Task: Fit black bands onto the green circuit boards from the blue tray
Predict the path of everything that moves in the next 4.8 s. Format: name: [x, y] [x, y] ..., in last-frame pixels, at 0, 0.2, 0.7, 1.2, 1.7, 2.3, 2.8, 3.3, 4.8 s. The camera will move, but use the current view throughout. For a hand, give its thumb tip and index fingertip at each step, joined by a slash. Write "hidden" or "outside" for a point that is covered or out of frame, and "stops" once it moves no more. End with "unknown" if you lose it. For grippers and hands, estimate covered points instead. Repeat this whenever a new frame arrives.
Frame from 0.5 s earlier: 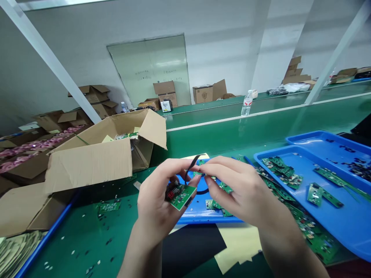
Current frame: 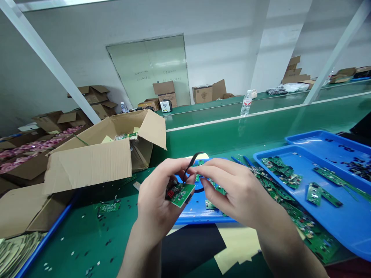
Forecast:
small green circuit board: [181, 193] [182, 192] [176, 196] [164, 193] [181, 179] [188, 179] [159, 165] [177, 171] [192, 173]
thin black band: [187, 171] [188, 171] [186, 174] [176, 172] [194, 173] [201, 172] [236, 170] [227, 193] [224, 201]
left hand: [194, 178]/[194, 163] [194, 180]/[195, 164] [190, 182]/[195, 163] [182, 175]/[181, 160] [206, 175]/[202, 161] [208, 179]/[210, 159] [184, 165]/[187, 154] [182, 160]/[183, 160] [197, 161]/[207, 156]
right hand: [204, 179]/[193, 180] [205, 181]/[192, 180] [205, 183]/[190, 179] [213, 178]/[197, 170] [205, 164]/[200, 161] [204, 158]/[203, 157] [238, 142]/[237, 142] [208, 167]/[208, 170] [204, 166]/[205, 176]

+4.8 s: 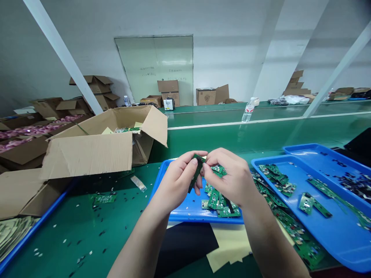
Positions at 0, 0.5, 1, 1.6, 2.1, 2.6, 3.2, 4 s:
small green circuit board: [195, 170] [192, 166] [199, 162] [203, 161] [192, 162] [195, 158] [197, 157] [198, 152]
thin black band: [225, 198] [205, 161] [225, 141] [221, 141] [229, 191] [215, 192] [197, 174] [205, 155]
left hand: [201, 159]/[211, 155] [196, 155]/[201, 145] [200, 162]/[209, 157] [207, 170]/[208, 149] [195, 170]/[206, 151] [192, 162]/[202, 144] [199, 165]/[204, 145] [198, 163]/[199, 143]
right hand: [208, 164]/[208, 174] [209, 158]/[205, 160] [224, 150]/[224, 129] [214, 158]/[211, 164] [208, 149]/[210, 129] [203, 166]/[203, 176] [201, 164]/[198, 158] [203, 160]/[198, 138]

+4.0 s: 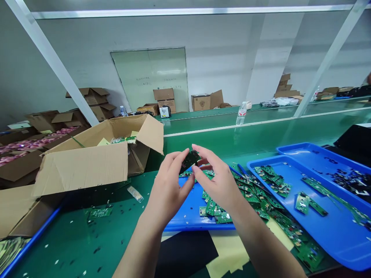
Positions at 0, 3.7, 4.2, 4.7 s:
small green circuit board: [190, 160] hidden [189, 165] [181, 163]
thin black band: [197, 163] hidden [212, 175] [206, 172]

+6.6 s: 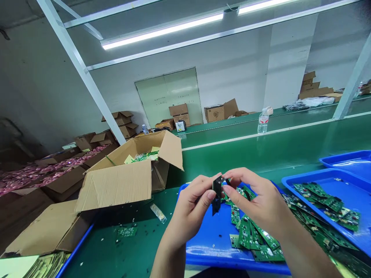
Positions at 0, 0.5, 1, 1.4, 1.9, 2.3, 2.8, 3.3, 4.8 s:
small green circuit board: [217, 193] [206, 192] [223, 200] [225, 200] [229, 205] [235, 229] [237, 238] [229, 214] [223, 189]
thin black band: [245, 193] [224, 190] [240, 218] [236, 196] [260, 188] [290, 249] [302, 264] [254, 180] [248, 220]
left hand: [217, 193]/[227, 179] [200, 183]/[212, 171] [219, 191]/[232, 182] [225, 189]/[234, 180] [227, 194]/[243, 202] [236, 211]/[255, 234] [239, 216]/[256, 243] [234, 210]/[244, 200] [217, 196]/[225, 178]
right hand: [224, 186]/[219, 183] [245, 179]/[240, 155] [233, 188]/[229, 189] [234, 191]/[232, 195] [241, 185]/[243, 189] [258, 207]/[259, 214] [264, 217]/[264, 223] [267, 182]/[263, 159] [229, 196]/[234, 207]

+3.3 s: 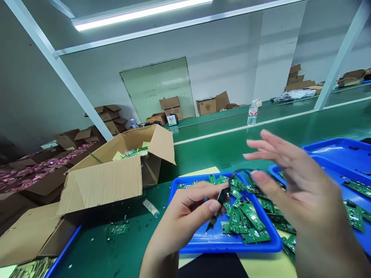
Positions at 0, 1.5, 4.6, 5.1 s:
small green circuit board: [218, 207] [213, 182] [205, 185] [189, 176]
thin black band: [242, 171] [237, 211] hidden [226, 171]
left hand: [223, 203]/[233, 192] [207, 189]/[214, 171] [206, 188]/[203, 194] [193, 176]/[192, 173]
right hand: [255, 173]/[252, 150] [218, 190]/[224, 199] unknown

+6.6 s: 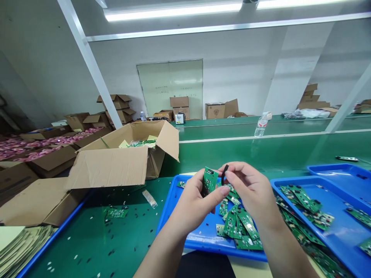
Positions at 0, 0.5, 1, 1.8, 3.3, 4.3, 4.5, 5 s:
small green circuit board: [210, 183] [215, 192] [218, 189] [214, 196] [218, 179] [214, 178] stops
thin black band: [223, 176] [224, 196] [225, 200] [229, 180] [236, 167] [224, 194] [220, 190] [228, 194]
left hand: [231, 188]/[224, 181] [219, 185]/[223, 201] [222, 188]/[226, 204] [217, 174]/[220, 198] [215, 185]/[226, 164] [218, 187]/[219, 166] [214, 185]/[212, 165] [215, 183]/[215, 166]
right hand: [225, 172]/[223, 174] [227, 191]/[229, 200] [226, 189]/[226, 196] [230, 178]/[226, 180] [231, 172]/[222, 171] [228, 182]/[218, 164] [225, 180]/[219, 180] [225, 192]/[230, 201]

